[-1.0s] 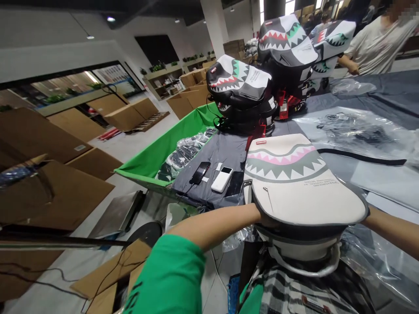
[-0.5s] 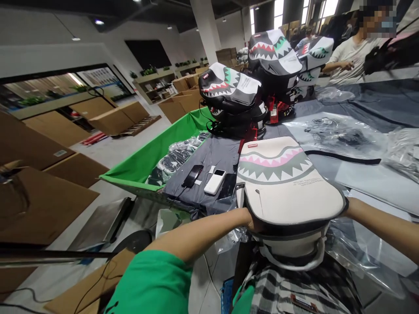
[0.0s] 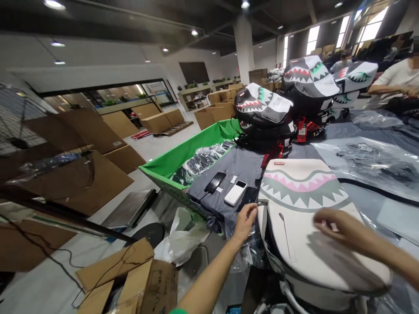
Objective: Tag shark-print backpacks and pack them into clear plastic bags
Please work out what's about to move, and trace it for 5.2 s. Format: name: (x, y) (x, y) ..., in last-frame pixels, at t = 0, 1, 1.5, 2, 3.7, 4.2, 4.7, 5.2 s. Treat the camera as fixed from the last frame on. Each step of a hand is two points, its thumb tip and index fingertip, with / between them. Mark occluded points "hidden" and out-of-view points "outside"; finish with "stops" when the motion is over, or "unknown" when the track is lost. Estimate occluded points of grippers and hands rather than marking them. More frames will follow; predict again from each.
cream shark-print backpack with black straps: (314, 227) (315, 220) (308, 221) (309, 213) (314, 218) (347, 204) (303, 213) (300, 207)
left hand: (255, 209)/(258, 208) (264, 207)/(269, 211) (264, 227)/(263, 240) (344, 287)/(337, 284) (284, 208)/(275, 192) unknown

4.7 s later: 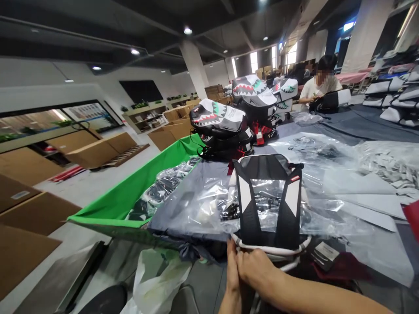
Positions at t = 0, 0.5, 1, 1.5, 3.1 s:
cream shark-print backpack with black straps: (268, 205) (265, 200) (265, 199) (261, 201) (261, 197)
red and black hang tags: (333, 261) (333, 261) (333, 261) (333, 261) (298, 257)
small translucent white tag sleeve: hidden hidden hidden (363, 247) (321, 290)
left hand: (228, 244)/(245, 236) (242, 255)/(241, 249) (281, 256)/(287, 249) (268, 250)/(270, 251) (301, 258)/(294, 245)
right hand: (239, 262)/(238, 270) (310, 274)/(307, 251) (293, 253)/(285, 243) (362, 243)/(367, 247) (315, 274)/(323, 280)

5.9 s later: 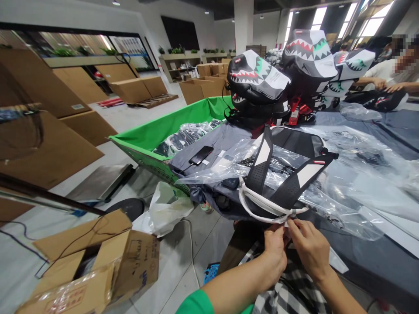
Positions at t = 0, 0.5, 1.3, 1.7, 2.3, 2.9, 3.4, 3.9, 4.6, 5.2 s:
red and black hang tags: (288, 238) hidden hidden hidden hidden (301, 239) (295, 239) stops
small translucent white tag sleeve: (334, 258) (331, 258) (329, 261) (327, 264) (300, 248) (312, 247) (307, 248) (305, 245) (308, 253) (305, 253)
left hand: (292, 223)/(287, 221) (293, 227)/(288, 221) (297, 223)/(295, 226) (305, 239)/(301, 222) (292, 222)/(293, 221) unknown
right hand: (295, 228)/(289, 222) (294, 235)/(291, 233) (294, 232)/(290, 223) (296, 228)/(292, 225) (295, 220)/(294, 226) (315, 231)/(312, 232) outside outside (298, 223)/(297, 225) (295, 225)/(293, 223)

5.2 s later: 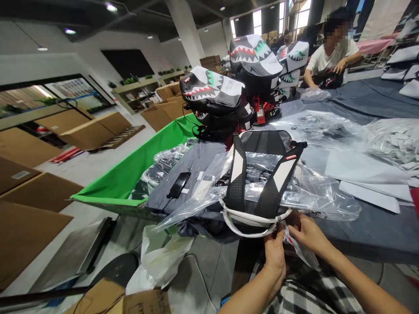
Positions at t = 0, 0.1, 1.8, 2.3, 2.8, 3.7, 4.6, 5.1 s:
cream shark-print backpack with black straps: (261, 181) (261, 181) (277, 186) (272, 178) (268, 172) (269, 181) (266, 180) (274, 180)
left hand: (283, 225)/(276, 217) (283, 226)/(275, 217) (247, 151)/(231, 142) (229, 141)/(226, 143) (220, 152)/(224, 158) (252, 138)/(247, 142) (291, 157)/(296, 158) (294, 142)/(300, 140)

